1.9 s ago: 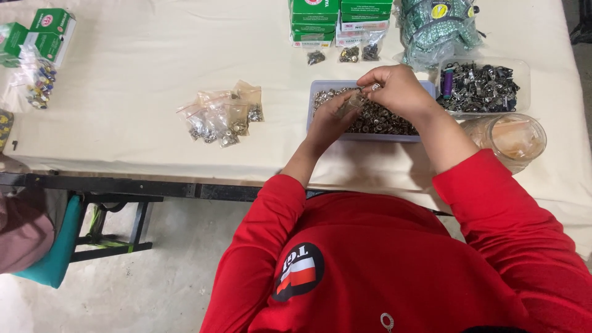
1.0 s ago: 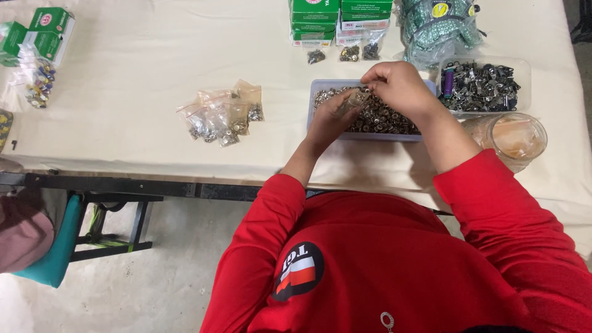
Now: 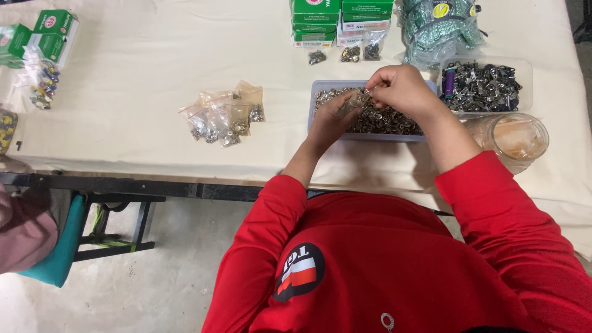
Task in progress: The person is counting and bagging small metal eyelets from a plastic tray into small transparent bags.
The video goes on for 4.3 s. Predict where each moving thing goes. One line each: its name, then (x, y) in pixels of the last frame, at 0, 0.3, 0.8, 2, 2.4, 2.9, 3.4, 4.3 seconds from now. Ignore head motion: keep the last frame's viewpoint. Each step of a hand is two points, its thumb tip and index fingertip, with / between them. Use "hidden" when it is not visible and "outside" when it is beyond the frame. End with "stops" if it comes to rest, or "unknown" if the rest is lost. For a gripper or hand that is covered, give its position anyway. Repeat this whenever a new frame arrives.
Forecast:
small clear zip bag of eyelets: (352, 103) (353, 101) (352, 103) (355, 94) (344, 92) (345, 96) (351, 101) (350, 105)
left hand: (365, 110)/(359, 90) (366, 111)/(359, 91) (363, 110)/(358, 88) (355, 98)/(358, 83) (352, 106)/(358, 95) (341, 97)/(346, 87) (357, 108)/(357, 91) (357, 113)/(354, 94)
right hand: (373, 93)/(368, 90) (374, 90)/(369, 86) (374, 89)/(367, 86) (364, 91)/(366, 91) (371, 78)/(367, 73) (374, 114)/(370, 109) (389, 100)/(386, 95) (372, 91)/(368, 83)

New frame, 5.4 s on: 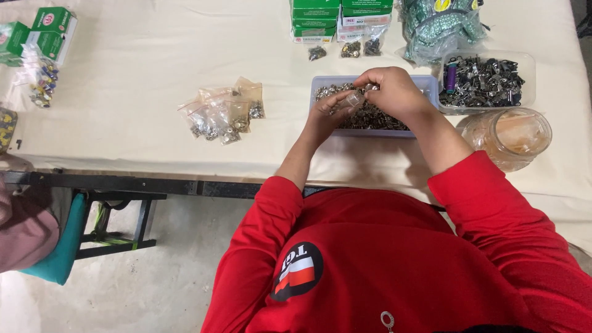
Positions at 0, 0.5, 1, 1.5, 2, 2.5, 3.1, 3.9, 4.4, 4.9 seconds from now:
small clear zip bag of eyelets: (351, 102) (351, 102) (350, 101) (350, 101) (350, 101) (350, 101) (346, 97) (319, 132) (202, 124) (204, 125)
left hand: (357, 110)/(356, 92) (357, 110)/(355, 92) (357, 110)/(354, 91) (356, 110)/(354, 93) (356, 109)/(354, 92) (357, 110)/(356, 92) (352, 104)/(350, 86) (330, 143)/(328, 135) (205, 143)/(206, 132) (208, 146)/(182, 134)
right hand: (369, 92)/(358, 83) (370, 91)/(359, 85) (374, 88)/(365, 78) (365, 94)/(354, 88) (369, 89)/(356, 84) (367, 91)/(349, 86) (363, 101)/(354, 103) (370, 136)/(362, 111) (452, 143)/(443, 118) (535, 131)/(539, 116)

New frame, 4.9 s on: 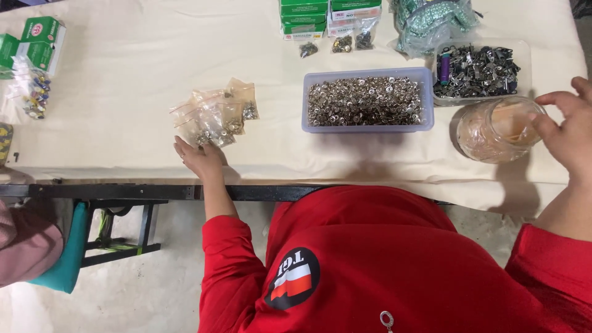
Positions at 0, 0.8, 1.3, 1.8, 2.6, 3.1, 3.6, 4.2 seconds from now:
small clear zip bag: hidden (495, 99) (374, 130) (367, 142) (360, 156) hidden hidden (329, 96)
left hand: (201, 149)/(174, 138) (293, 121)/(274, 94) (361, 142)/(365, 137) (363, 149)/(364, 149) (359, 155)/(356, 156) (358, 155)/(366, 154) (360, 187)/(372, 164) (339, 112)/(332, 81)
right hand: (531, 118)/(535, 101) (518, 95)/(522, 89) (395, 130)/(396, 123) (378, 141)/(377, 134) (369, 158)/(365, 154) (367, 166)/(361, 165) (345, 180)/(369, 191) (339, 117)/(333, 106)

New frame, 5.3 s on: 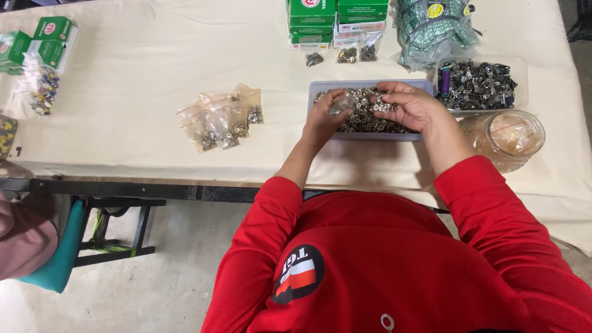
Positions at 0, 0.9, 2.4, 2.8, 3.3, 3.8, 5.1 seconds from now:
handful of metal eyelets: (384, 105) (375, 82) (369, 89) (369, 89) (383, 83) (370, 84) (369, 88)
right hand: (382, 100)/(378, 87) (372, 80)/(369, 73) (365, 92)/(361, 84) (367, 90)/(363, 82) (380, 78)/(374, 70) (366, 90)/(360, 83) (366, 96)/(358, 87)

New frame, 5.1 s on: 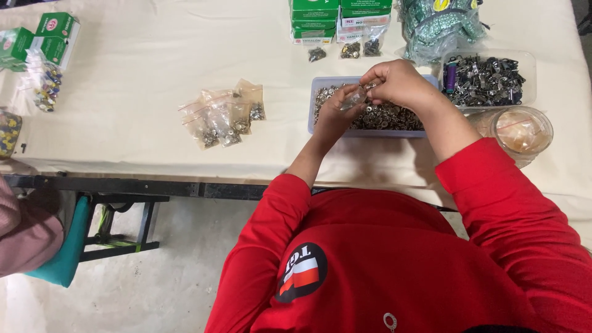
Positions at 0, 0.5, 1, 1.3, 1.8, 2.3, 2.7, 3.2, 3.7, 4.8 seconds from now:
right hand: (369, 94)/(361, 84) (371, 82)/(368, 76) (365, 83)/(359, 80) (371, 85)/(361, 78) (374, 76)/(367, 71) (370, 80)/(359, 79) (390, 105)/(387, 99) (374, 90)/(376, 86) (369, 86)/(366, 83) (382, 94)/(377, 92)

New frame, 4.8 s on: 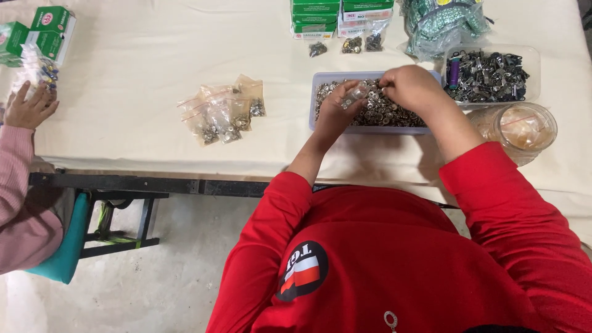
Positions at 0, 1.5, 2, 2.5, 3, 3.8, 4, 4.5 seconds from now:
right hand: (385, 90)/(379, 88) (373, 84)/(372, 76) (371, 81)/(371, 74) (370, 84)/(364, 79) (373, 94)/(373, 93) (374, 89)/(371, 86) stops

